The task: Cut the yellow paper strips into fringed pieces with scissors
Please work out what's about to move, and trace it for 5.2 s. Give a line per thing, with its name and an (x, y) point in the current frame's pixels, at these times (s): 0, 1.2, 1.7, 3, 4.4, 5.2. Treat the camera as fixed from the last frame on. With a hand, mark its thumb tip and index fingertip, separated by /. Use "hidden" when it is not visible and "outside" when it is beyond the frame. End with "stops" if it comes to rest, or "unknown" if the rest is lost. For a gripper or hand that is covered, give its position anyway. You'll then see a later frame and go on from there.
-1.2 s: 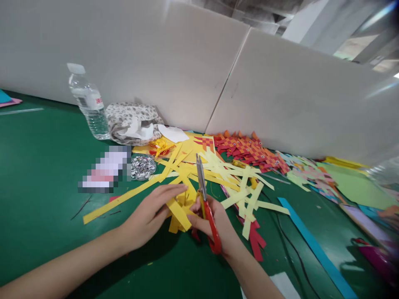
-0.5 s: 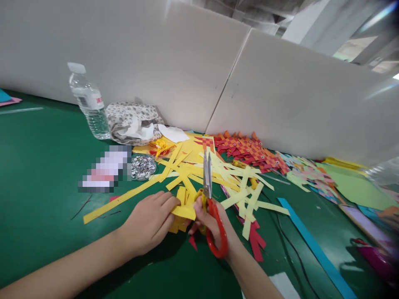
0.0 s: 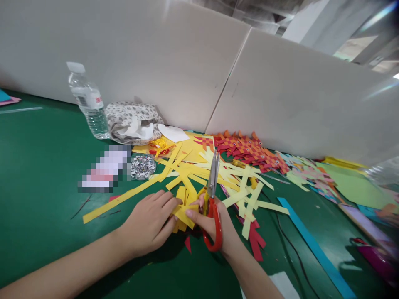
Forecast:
red and yellow scissors: (211, 199) (221, 195) (226, 192) stops
folded yellow paper strip: (184, 215) (179, 209) (183, 199) (188, 194) stops
left hand: (175, 214)/(182, 209) (182, 210)/(181, 215) (180, 200)/(176, 200) (174, 187)/(170, 194) (171, 183)/(170, 185) (176, 191)/(173, 193)
right hand: (186, 215)/(202, 206) (194, 202)/(210, 200) (202, 192)/(215, 196) stops

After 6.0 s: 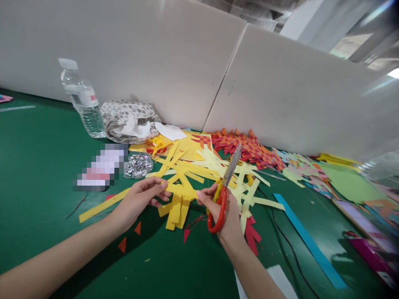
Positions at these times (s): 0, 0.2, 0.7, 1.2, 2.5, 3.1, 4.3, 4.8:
red and yellow scissors: (223, 188) (224, 187) (223, 191) (226, 191) (233, 189) (234, 188) (229, 185) (223, 186)
left hand: (168, 183)/(167, 187) (166, 182)/(166, 185) (176, 194)/(173, 196) (176, 195)/(173, 195) (173, 191)/(171, 188) (174, 192)/(171, 188) (158, 182)/(159, 176) (151, 179)/(153, 176)
right hand: (198, 192)/(211, 192) (199, 192)/(211, 192) (198, 194)/(210, 193) (198, 195)/(211, 193) (202, 192)/(216, 191) (206, 189)/(218, 189) (204, 186)/(216, 189) (201, 188)/(212, 192)

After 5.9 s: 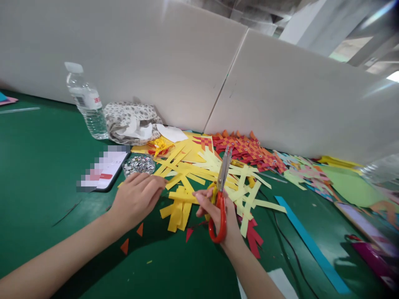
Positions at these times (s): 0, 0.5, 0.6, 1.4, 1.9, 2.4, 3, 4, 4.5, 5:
red and yellow scissors: (219, 192) (221, 195) (224, 194) (221, 192) (224, 192) (222, 191) (225, 191) (230, 192) stops
folded yellow paper strip: (184, 198) (186, 200) (186, 200) (187, 215) (183, 201) (182, 195) (184, 202) (185, 197) (187, 192) (187, 193)
left hand: (160, 187)/(163, 190) (177, 209)/(179, 198) (176, 206)/(178, 194) (181, 235)/(180, 232) (179, 206)/(172, 217) (179, 202)/(174, 210) (181, 209)/(172, 216) (179, 198)/(175, 198) (172, 189)/(170, 186) (172, 189)/(168, 189)
right hand: (198, 195)/(207, 198) (195, 205)/(206, 201) (198, 204)/(208, 200) (197, 200)/(207, 197) (199, 196)/(211, 196) (198, 198)/(211, 195) (204, 192)/(212, 196) (203, 194)/(216, 195) stops

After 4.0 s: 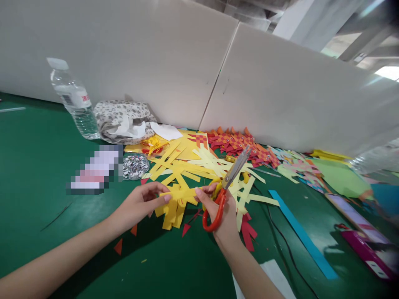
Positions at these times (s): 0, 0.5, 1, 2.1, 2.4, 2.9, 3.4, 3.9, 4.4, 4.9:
red and yellow scissors: (223, 188) (224, 187) (224, 187) (216, 191) (218, 189) (223, 187) (203, 196) (182, 205) (183, 203) (185, 204)
folded yellow paper strip: (179, 194) (181, 190) (181, 190) (177, 199) (178, 202) (182, 207) (163, 169) (145, 162) (142, 171) (144, 169)
left hand: (173, 195)/(170, 196) (166, 187)/(164, 184) (166, 187)/(162, 187) (168, 194)/(167, 194) (173, 205)/(171, 206) (173, 215)/(172, 218) (167, 187)/(162, 189) (157, 181)/(152, 181) (162, 185)/(157, 185) (163, 183)/(158, 185)
right hand: (197, 190)/(210, 191) (199, 187)/(210, 190) (200, 189)/(210, 190) (190, 195)/(205, 195) (192, 194)/(206, 194) (198, 190)/(210, 192) (186, 201)/(198, 195) (173, 216)/(188, 206) (175, 214)/(190, 207) (173, 215)/(193, 213)

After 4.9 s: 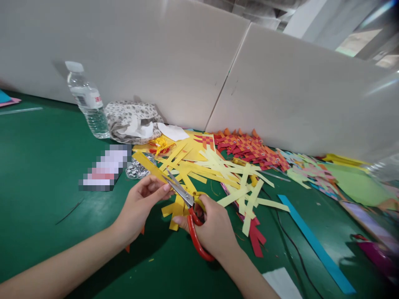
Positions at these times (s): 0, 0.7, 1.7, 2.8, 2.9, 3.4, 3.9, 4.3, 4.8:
folded yellow paper strip: (153, 169) (157, 170) (163, 172) (164, 177) (167, 181) (172, 189) (175, 194) (176, 196) (177, 198)
left hand: (171, 184)/(167, 185) (172, 184)/(167, 188) (175, 188)/(172, 191) (169, 183)/(165, 185) (171, 184)/(167, 187) (173, 189)/(170, 191) (178, 193)/(173, 195) (178, 194)/(173, 197) (173, 190)/(170, 188)

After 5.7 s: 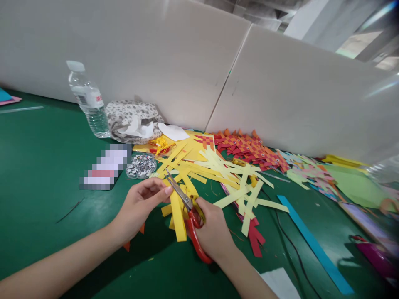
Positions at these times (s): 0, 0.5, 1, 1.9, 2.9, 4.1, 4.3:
red and yellow scissors: (191, 209) (194, 208) (200, 203) (207, 195) (222, 182) (211, 190) (212, 190)
folded yellow paper strip: (178, 213) (177, 223) (180, 212) (171, 196) (167, 214) (165, 217) (165, 217)
left hand: (172, 188)/(168, 191) (178, 195)/(171, 196) (180, 195)/(174, 196) (169, 178)/(164, 179) (168, 190)/(171, 188) (161, 179)/(163, 179) (169, 184)/(169, 190)
right hand: (187, 217)/(199, 219) (184, 216)/(203, 219) (178, 224)/(196, 212) (194, 206)/(202, 204) (217, 190)/(220, 189) (201, 197)/(206, 199) (195, 200)/(203, 190)

